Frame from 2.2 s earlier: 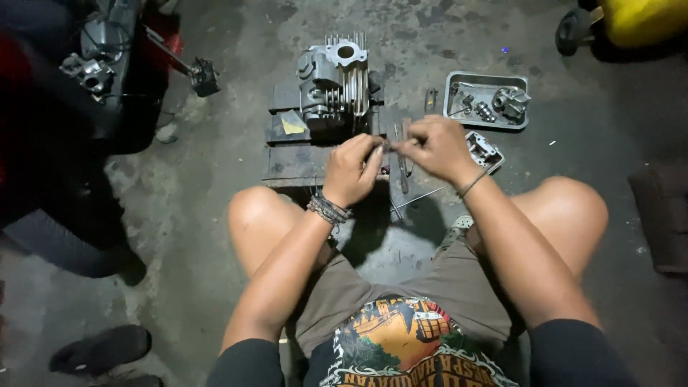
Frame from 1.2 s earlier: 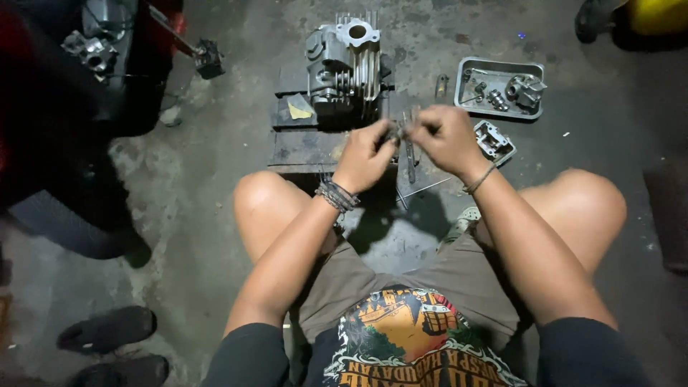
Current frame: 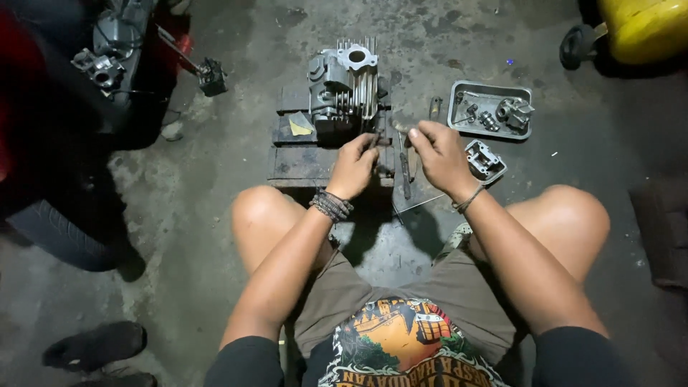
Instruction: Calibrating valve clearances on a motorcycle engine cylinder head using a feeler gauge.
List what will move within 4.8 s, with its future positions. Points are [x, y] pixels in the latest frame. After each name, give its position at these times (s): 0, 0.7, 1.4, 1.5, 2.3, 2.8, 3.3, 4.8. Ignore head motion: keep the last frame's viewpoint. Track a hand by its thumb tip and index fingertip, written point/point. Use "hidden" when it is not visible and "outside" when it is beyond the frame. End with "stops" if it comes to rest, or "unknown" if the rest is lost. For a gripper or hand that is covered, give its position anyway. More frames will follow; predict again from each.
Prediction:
long steel bolt: [374, 141] [380, 133] [377, 140] [378, 136] [383, 139] [386, 144] [384, 138] [391, 145]
small wire brush: [406, 130] [392, 143] [400, 128] [394, 138] [396, 149] [411, 125] [395, 153] [414, 128]
left hand: [373, 154]/[382, 145] [375, 151]/[386, 138] [375, 149]/[384, 134] [375, 149]/[385, 133] [375, 157]/[388, 125] [380, 163]/[388, 126] [376, 163]/[385, 123] [385, 159]/[393, 136]
right hand: [411, 130]/[420, 152] [405, 152]/[403, 140] [413, 138]/[412, 132] [405, 148]/[408, 145] [410, 154]/[410, 149] [423, 133]/[424, 128] [411, 157]/[405, 151] [427, 138]/[424, 126]

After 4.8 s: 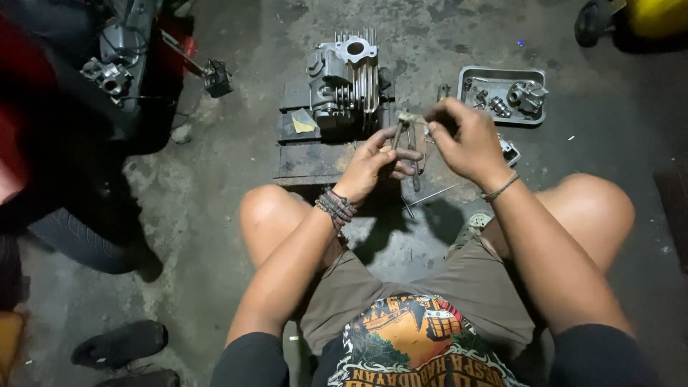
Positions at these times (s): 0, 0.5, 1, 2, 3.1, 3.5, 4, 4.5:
small wire brush: [418, 119] [411, 140] [415, 137] [407, 151] [410, 149] [414, 138] [418, 123] [403, 151]
left hand: [390, 152]/[399, 128] [387, 155]/[393, 120] [389, 155]/[395, 121] [395, 158]/[396, 118] [398, 158]/[397, 125] [395, 159]/[391, 127] [393, 155]/[389, 116] [391, 155]/[382, 114]
right hand: [432, 129]/[428, 116] [422, 146]/[419, 139] [425, 142]/[417, 135] [423, 155]/[418, 147] [424, 153]/[421, 146] [429, 142]/[426, 136] [429, 131]/[429, 123] [417, 157]/[411, 151]

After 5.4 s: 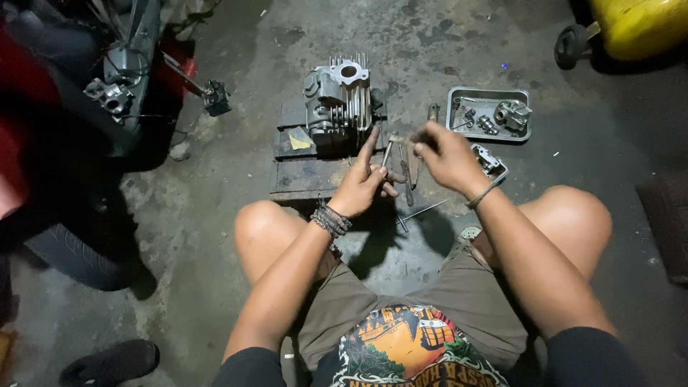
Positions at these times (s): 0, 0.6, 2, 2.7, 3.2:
small wire brush: [406, 142] [406, 143] [408, 148] [410, 147] [397, 162]
left hand: [381, 168]/[374, 129] [379, 173]/[372, 131] [384, 176]/[384, 137] stops
right hand: [418, 149]/[416, 143] [418, 150]/[418, 143] [418, 152]/[415, 153] [421, 150]/[422, 151] [407, 168]/[402, 165]

